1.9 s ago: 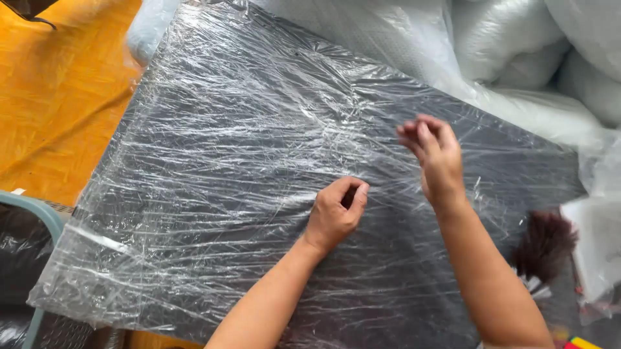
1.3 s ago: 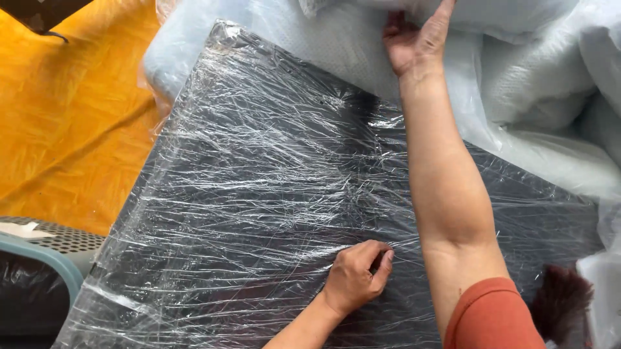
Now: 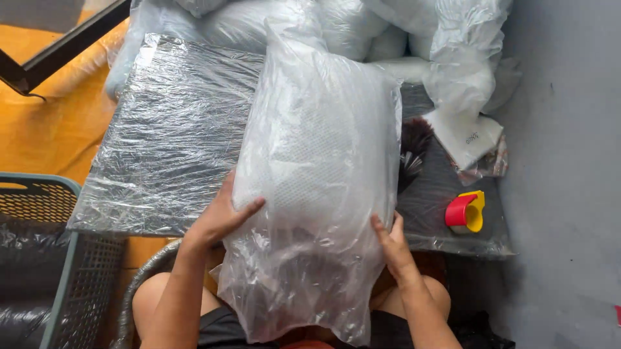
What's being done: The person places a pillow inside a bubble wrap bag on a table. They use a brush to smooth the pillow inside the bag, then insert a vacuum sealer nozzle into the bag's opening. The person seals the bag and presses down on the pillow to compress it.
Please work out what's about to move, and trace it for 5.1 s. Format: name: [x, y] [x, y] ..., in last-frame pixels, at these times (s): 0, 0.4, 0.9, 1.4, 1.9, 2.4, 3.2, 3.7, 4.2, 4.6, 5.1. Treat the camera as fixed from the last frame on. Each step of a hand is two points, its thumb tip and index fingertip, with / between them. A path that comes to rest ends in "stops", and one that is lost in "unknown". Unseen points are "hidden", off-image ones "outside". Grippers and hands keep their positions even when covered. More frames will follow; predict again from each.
white pillow in clear plastic bag: [318, 150] [318, 162] [308, 162] [315, 175] [310, 161] [312, 158] [312, 170] [311, 159] [315, 154] [312, 159] [311, 144]
dark feather duster: [408, 163] [408, 163] [408, 163] [406, 165] [431, 144] [364, 120] [317, 149] [417, 161] [341, 212] [326, 201] [251, 256]
left hand: [275, 197]/[238, 166] [266, 244]/[234, 235] [223, 274]/[210, 264] [340, 276]/[289, 225] [315, 259]/[277, 229] [315, 258]/[280, 231] [313, 258]/[279, 231] [314, 260]/[277, 231] [312, 269]/[278, 233] [287, 274]/[241, 256] [286, 272]/[261, 265]
right hand: [369, 212]/[388, 208] [347, 241]/[379, 232] [379, 260]/[384, 248] [392, 218]/[395, 203] [412, 209]/[418, 200] [416, 177]/[416, 158] [379, 184]/[379, 168] [417, 217]/[416, 209] [384, 277]/[382, 258] [368, 286]/[370, 258] [332, 259]/[322, 239]

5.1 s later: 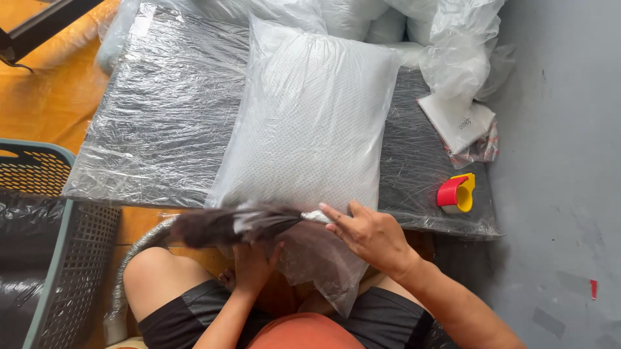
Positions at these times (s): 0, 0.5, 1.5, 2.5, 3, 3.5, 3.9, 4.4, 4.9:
white pillow in clear plastic bag: [310, 121] [309, 131] [311, 140] [318, 146] [332, 155] [322, 134] [318, 124] [315, 130] [316, 129]
dark feather duster: [250, 223] [235, 136] [291, 196] [355, 219] [326, 239] [413, 126] [392, 109] [289, 132] [305, 100]
left hand: [282, 246]/[257, 240] [283, 245]/[251, 220] [274, 254]/[251, 231] [277, 282]/[271, 275] [249, 224]/[237, 211] [297, 204]/[257, 172] [296, 206]/[257, 173] [297, 209]/[256, 175] [259, 200]/[224, 176]
right hand: [330, 226]/[322, 206] [313, 163]/[313, 146] [336, 250]/[336, 235] [375, 275]/[379, 267] [371, 275]/[374, 267] [398, 196]/[390, 201] [391, 185]/[392, 174] [363, 175]/[359, 154] [377, 154]/[374, 136]

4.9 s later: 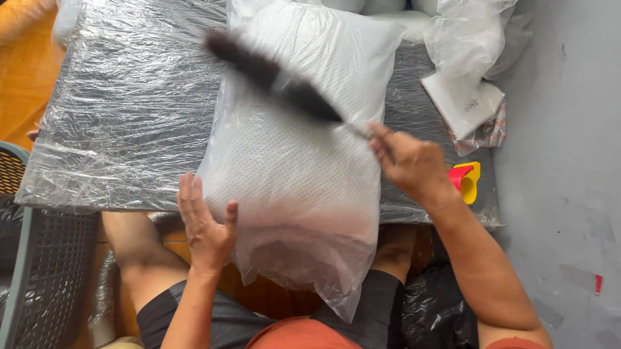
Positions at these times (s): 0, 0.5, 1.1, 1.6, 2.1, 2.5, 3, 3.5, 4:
dark feather duster: [286, 85] [303, 160] [336, 199] [436, 138] [446, 136] [446, 136] [446, 136] [446, 136] [438, 135]
left hand: [238, 203]/[197, 176] [195, 217]/[203, 212] [208, 214]/[203, 205] [235, 219]/[186, 206] [283, 206]/[234, 207] [307, 235]/[284, 204] [294, 252]/[288, 247] [277, 262]/[241, 225] [318, 254]/[299, 222]
right hand: [373, 147]/[370, 125] [368, 221]/[378, 217] [396, 255]/[392, 253] [398, 205]/[424, 190] [351, 230]/[365, 218] [258, 280]/[250, 243] [270, 296]/[258, 272] [294, 298]/[296, 260] [415, 199]/[438, 187]

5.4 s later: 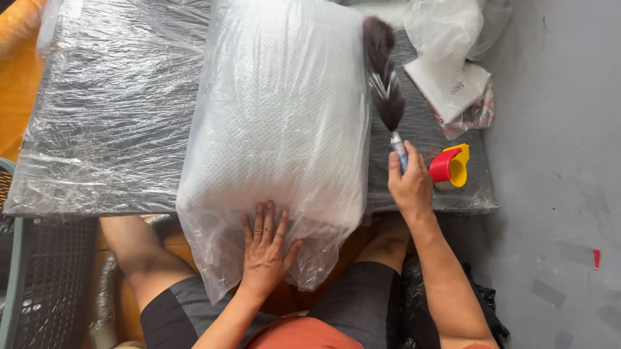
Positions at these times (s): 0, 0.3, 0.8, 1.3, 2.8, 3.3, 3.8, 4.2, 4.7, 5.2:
white pillow in clear plastic bag: [281, 109] [284, 101] [280, 108] [274, 114] [274, 114] [274, 114] [274, 114] [254, 122] [266, 125] [261, 126]
dark feather duster: [384, 85] [239, 195] [215, 149] [269, 175] [274, 226] [297, 171] [347, 100] [204, 211] [379, 46] [385, 111]
left hand: [301, 240]/[285, 212] [301, 242]/[287, 213] [305, 243]/[286, 214] [216, 249]/[189, 234] outside unknown
right hand: [393, 155]/[407, 142] [336, 206]/[331, 183] [303, 138]/[313, 119] [345, 227]/[359, 227] [351, 259]/[361, 258] [370, 216]/[376, 217] [370, 184]/[366, 199] [301, 254]/[309, 243] [422, 119]/[423, 102] [379, 195]/[381, 199]

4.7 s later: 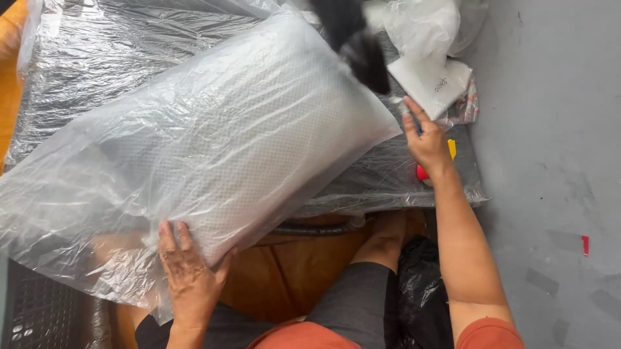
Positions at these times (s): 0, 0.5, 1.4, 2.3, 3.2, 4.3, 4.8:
white pillow in clear plastic bag: [250, 131] [246, 132] [275, 113] [276, 135] [272, 132] [269, 130] [243, 119]
dark feather duster: [357, 47] [369, 110] [314, 147] [249, 184] [410, 70] [404, 72] [469, 98]
left hand: [235, 251]/[179, 225] [206, 256]/[171, 235] [220, 203]/[205, 193] [136, 284]/[138, 275] [288, 261]/[273, 235] [293, 259]/[269, 236] [135, 229]/[125, 200]
right hand: [404, 116]/[405, 99] [369, 193]/[372, 197] [359, 219]/[361, 216] [306, 266]/[304, 238] [426, 119]/[434, 104] [414, 147]/[425, 130] [445, 207]/[451, 185]

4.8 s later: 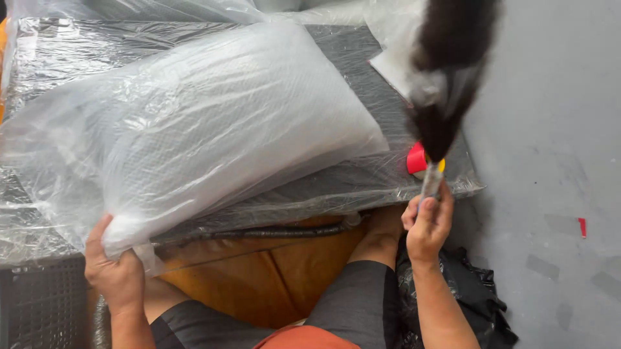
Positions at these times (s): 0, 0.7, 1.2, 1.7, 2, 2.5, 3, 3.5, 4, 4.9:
white pillow in clear plastic bag: [223, 126] [230, 128] [221, 123] [244, 120] [247, 123] [282, 135] [279, 140] [270, 147] [258, 109] [262, 155]
dark feather duster: [444, 87] [376, 107] [374, 111] [237, 229] [432, 128] [384, 140] [244, 278] [336, 142] [344, 90] [321, 149]
left hand: [119, 246]/[106, 218] [168, 253]/[123, 227] [156, 248]/[124, 227] [171, 239]/[160, 229] [199, 227]/[186, 217] [316, 315]/[317, 269] [95, 225]/[112, 222] [174, 191]/[173, 195] [220, 222]/[190, 195] outside/[328, 304]
right hand: [429, 201]/[435, 177] [399, 157]/[404, 146] [389, 191]/[394, 172] [316, 265]/[317, 241] [401, 205]/[393, 202] [372, 224]/[368, 230] [328, 308]/[322, 277] [322, 240]/[348, 226] [306, 218]/[313, 213] [360, 243]/[363, 216]

